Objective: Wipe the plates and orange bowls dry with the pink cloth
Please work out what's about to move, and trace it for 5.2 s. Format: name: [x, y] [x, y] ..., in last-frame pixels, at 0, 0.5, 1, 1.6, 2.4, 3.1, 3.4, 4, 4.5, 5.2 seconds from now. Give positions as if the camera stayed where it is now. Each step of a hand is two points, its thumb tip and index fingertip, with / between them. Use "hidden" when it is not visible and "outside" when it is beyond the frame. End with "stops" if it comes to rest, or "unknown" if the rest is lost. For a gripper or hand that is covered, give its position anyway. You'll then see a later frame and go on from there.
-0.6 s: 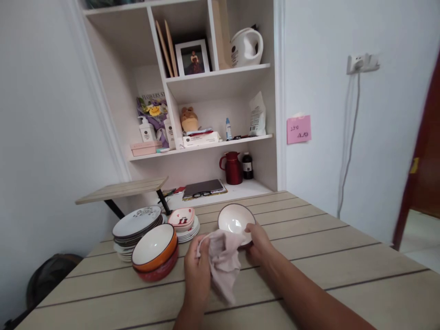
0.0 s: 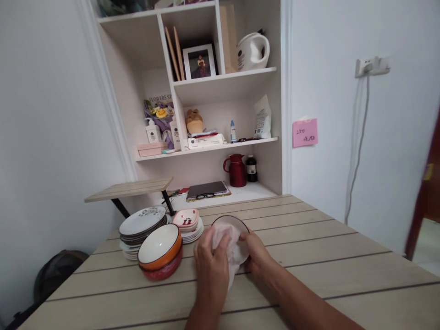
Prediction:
orange bowl with white interior: [231, 237] [229, 236] [222, 233] [235, 240] [232, 239] [214, 231] [227, 233] [224, 230] [233, 236] [217, 230]
pink cloth: [229, 248] [230, 244] [229, 240] [246, 247] [241, 246] [219, 238] [236, 237] [227, 238] [241, 244] [222, 238]
left hand: [221, 248]/[226, 233] [241, 268]/[234, 239] [231, 254]/[236, 243] [245, 257]/[251, 250] [243, 256]/[247, 247] [226, 252]/[230, 239] [241, 256]/[248, 243] [229, 251]/[232, 240] [245, 258]/[251, 248] [228, 253]/[232, 239]
right hand: [236, 239]/[231, 226] [237, 231]/[235, 219] [232, 233]/[228, 218] [240, 227]/[234, 217] [236, 224]/[231, 214] [227, 234]/[227, 214] [235, 226]/[233, 215] [233, 230]/[231, 212] [238, 223]/[233, 214] [231, 237]/[231, 208]

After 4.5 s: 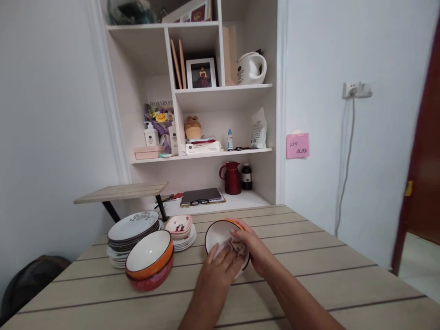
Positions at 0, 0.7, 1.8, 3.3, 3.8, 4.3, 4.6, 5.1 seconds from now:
orange bowl with white interior: [227, 245] [211, 238] [217, 241] [229, 237] [232, 236] [228, 245] [223, 248] [213, 251]
pink cloth: [234, 253] [215, 246] [219, 245] [226, 262] [208, 251] [196, 249] [198, 250] [189, 257]
left hand: [237, 268]/[244, 258] [220, 262]/[226, 248] [220, 261]/[224, 248] [234, 269]/[229, 264] [198, 245]/[205, 240] [193, 245]/[185, 235] [208, 249]/[193, 234] [202, 245]/[202, 239]
right hand: [232, 232]/[227, 222] [224, 246]/[226, 215] [224, 242]/[226, 217] [237, 229]/[235, 219] [240, 228]/[239, 221] [237, 240]/[230, 222] [232, 249]/[219, 225] [224, 255]/[215, 228]

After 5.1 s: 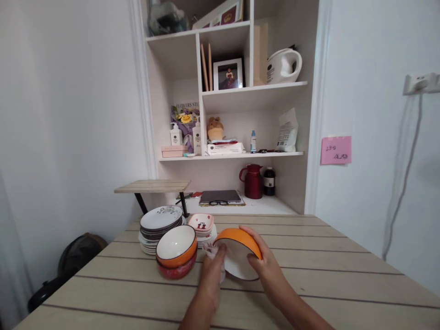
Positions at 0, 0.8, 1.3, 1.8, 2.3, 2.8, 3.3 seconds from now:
pink cloth: [212, 254] [225, 254] [228, 257] [213, 257] [211, 257] [232, 256] [215, 257]
left hand: [226, 244]/[225, 238] [222, 260]/[225, 238] [225, 260]/[222, 238] [229, 250]/[223, 242] [222, 250]/[221, 249] [224, 259]/[226, 240] [227, 252]/[224, 243]
right hand: [249, 258]/[240, 229] [263, 259]/[245, 231] [261, 258]/[246, 233] [257, 253]/[250, 229] [249, 241]/[246, 227] [261, 254]/[246, 233] [257, 249]/[247, 232]

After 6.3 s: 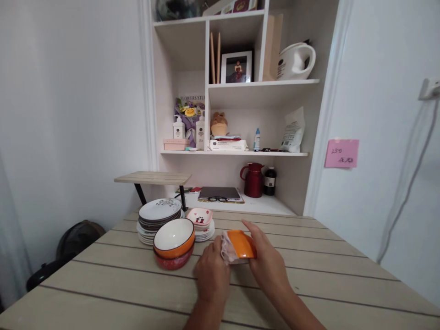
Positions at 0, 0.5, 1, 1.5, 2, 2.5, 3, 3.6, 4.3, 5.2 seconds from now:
pink cloth: [228, 249] [218, 247] [206, 244] [215, 245] [218, 252] [211, 257] [214, 248] [213, 248] [207, 252] [220, 250]
right hand: [254, 254]/[243, 223] [259, 255]/[245, 227] [244, 240]/[241, 227] [255, 241]/[245, 226] [262, 253]/[244, 227] [251, 246]/[245, 227] [253, 248]/[245, 221] [257, 252]/[244, 228] [245, 241]/[240, 226] [255, 247]/[245, 227]

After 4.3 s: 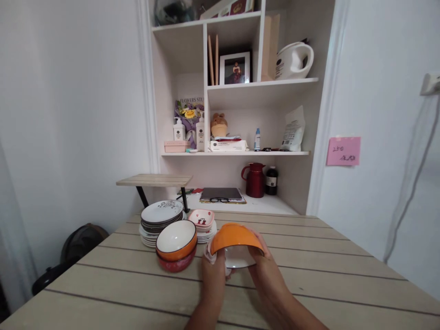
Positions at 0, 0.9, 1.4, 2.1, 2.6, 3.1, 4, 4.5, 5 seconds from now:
orange bowl with white interior: [236, 244] [245, 248] [236, 244] [240, 244] [239, 245] [239, 245] [239, 243] [243, 256] [241, 248]
pink cloth: [210, 254] [223, 252] [209, 253] [222, 249] [210, 251] [210, 256] [219, 250] [212, 265] [212, 258]
left hand: [224, 242]/[221, 241] [229, 255]/[223, 238] [223, 246]/[219, 240] [216, 256]/[217, 236] [223, 254]/[217, 235] [228, 250]/[221, 243] [221, 256]/[216, 235] [231, 250]/[229, 250] [231, 250]/[228, 248]
right hand: [247, 243]/[242, 227] [257, 248]/[247, 228] [246, 241]/[240, 228] [260, 251]/[245, 228] [255, 248]/[246, 228] [248, 239]/[241, 228] [258, 247]/[247, 230] [249, 243]/[243, 234] [252, 238]/[243, 227]

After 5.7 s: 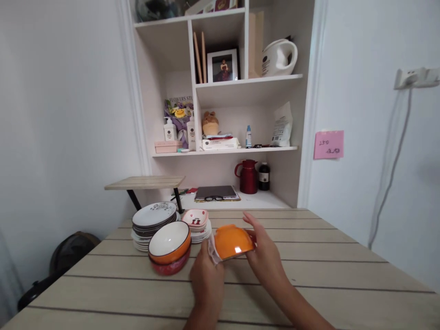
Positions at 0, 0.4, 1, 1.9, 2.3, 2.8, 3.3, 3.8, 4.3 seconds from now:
pink cloth: [213, 249] [222, 253] [210, 254] [218, 249] [220, 251] [213, 260] [210, 252] [217, 251] [219, 252]
left hand: [213, 258]/[211, 238] [219, 258]/[220, 243] [222, 254]/[215, 240] [211, 257]/[212, 238] [216, 257]/[216, 241] [228, 253]/[226, 248] [215, 254]/[210, 236] [212, 258]/[211, 237] [217, 258]/[217, 239]
right hand: [249, 246]/[244, 216] [259, 251]/[240, 227] [253, 252]/[242, 228] [248, 247]/[239, 226] [255, 249]/[241, 229] [247, 236]/[237, 229] [241, 240]/[238, 224] [251, 248]/[238, 223] [252, 247]/[238, 230]

